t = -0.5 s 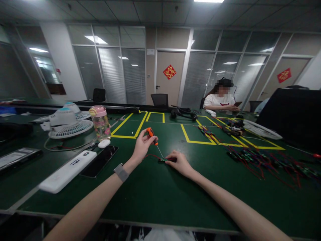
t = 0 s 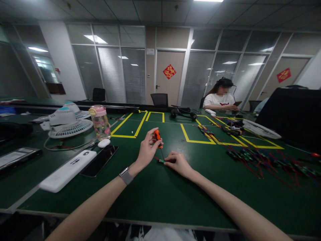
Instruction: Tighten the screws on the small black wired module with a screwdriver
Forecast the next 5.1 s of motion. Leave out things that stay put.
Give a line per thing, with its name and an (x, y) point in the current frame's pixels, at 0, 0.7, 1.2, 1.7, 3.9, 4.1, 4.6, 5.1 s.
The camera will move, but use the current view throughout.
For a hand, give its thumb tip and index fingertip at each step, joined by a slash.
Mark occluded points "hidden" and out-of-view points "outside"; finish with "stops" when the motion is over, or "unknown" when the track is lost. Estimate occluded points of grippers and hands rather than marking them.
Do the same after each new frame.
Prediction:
orange-handled screwdriver: (160, 143) (162, 145) (167, 143) (167, 141) (164, 146) (164, 142) (161, 143) (165, 146)
left hand: (161, 140)/(158, 129) (164, 142)/(162, 130) (171, 138)/(172, 133) (174, 139)/(176, 136) (166, 136)/(169, 132) (165, 134)/(168, 132) (163, 133)/(164, 130) (167, 134)/(173, 132)
right hand: (164, 164)/(163, 162) (164, 164)/(163, 162) (164, 164)/(162, 161) (164, 164)/(162, 161) (185, 148)/(181, 137) (164, 156)/(160, 149) (165, 164)/(164, 163) (164, 163)/(164, 162)

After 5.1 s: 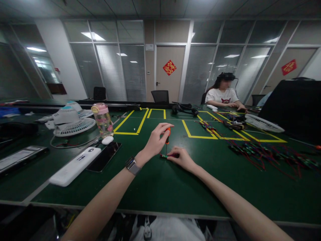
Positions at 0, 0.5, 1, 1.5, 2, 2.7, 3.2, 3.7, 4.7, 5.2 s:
left hand: (169, 130)/(175, 128) (169, 130)/(173, 126) (174, 137)/(176, 134) (173, 135)/(176, 133) (171, 134)/(174, 133) (169, 132)/(174, 129) (167, 131)/(174, 128) (165, 130)/(170, 124) (169, 132)/(170, 128) (165, 130)/(169, 125)

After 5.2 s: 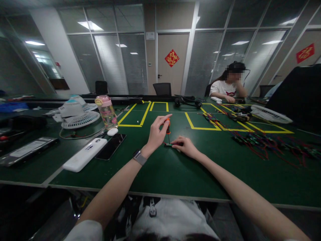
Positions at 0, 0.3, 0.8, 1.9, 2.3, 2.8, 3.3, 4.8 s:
left hand: (168, 121)/(173, 116) (172, 122)/(174, 118) (169, 120)/(173, 119) (170, 122)/(173, 113) (170, 121)/(173, 116) (168, 121)/(173, 114) (168, 120)/(173, 116) (176, 121)/(178, 116)

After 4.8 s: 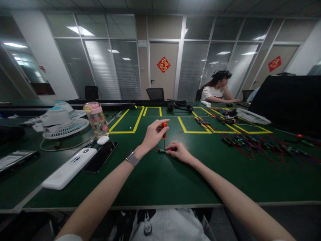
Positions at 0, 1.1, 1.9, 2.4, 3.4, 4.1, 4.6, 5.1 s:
black smartphone: (101, 156) (101, 156) (101, 156) (101, 156) (101, 156) (101, 156) (115, 150) (122, 141)
left hand: (169, 127)/(171, 121) (165, 128)/(168, 122) (167, 128)/(169, 125) (165, 126)/(169, 121) (168, 129)/(171, 124) (118, 141)/(113, 143) (120, 151)/(120, 145) (120, 147)/(117, 139)
right hand: (167, 152)/(164, 150) (167, 151)/(165, 150) (168, 151)/(165, 149) (167, 151)/(165, 150) (164, 141)/(164, 132) (164, 136)/(166, 121) (166, 134)/(169, 120) (167, 134)/(170, 120)

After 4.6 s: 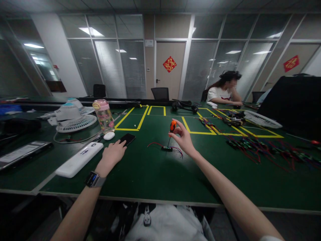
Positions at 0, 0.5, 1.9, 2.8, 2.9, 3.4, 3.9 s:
black smartphone: (119, 145) (126, 138) (130, 133) stops
left hand: (124, 147)/(124, 142) (124, 144)/(121, 135) (127, 139)/(127, 128) (127, 139)/(127, 128) (127, 138)/(127, 128) (127, 138)/(127, 128) (126, 141)/(125, 130)
right hand: (169, 133)/(172, 119) (170, 133)/(173, 119) (169, 135)/(170, 120) (170, 134)/(174, 119) (171, 134)/(174, 118) (172, 132)/(178, 116) (173, 131)/(179, 116)

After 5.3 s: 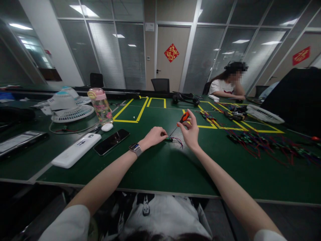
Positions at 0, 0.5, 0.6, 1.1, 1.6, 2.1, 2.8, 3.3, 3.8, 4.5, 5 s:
orange-handled screwdriver: (181, 123) (179, 124) (179, 124) (178, 124) (178, 124) (179, 128) (179, 133) stops
right hand: (179, 123)/(187, 109) (177, 124)/(184, 111) (177, 124)/(183, 111) (176, 125)/(181, 111) (176, 125)/(182, 111) (180, 130)/(172, 124) (174, 132)/(170, 132) (171, 141)/(168, 140) (170, 142)/(168, 137) stops

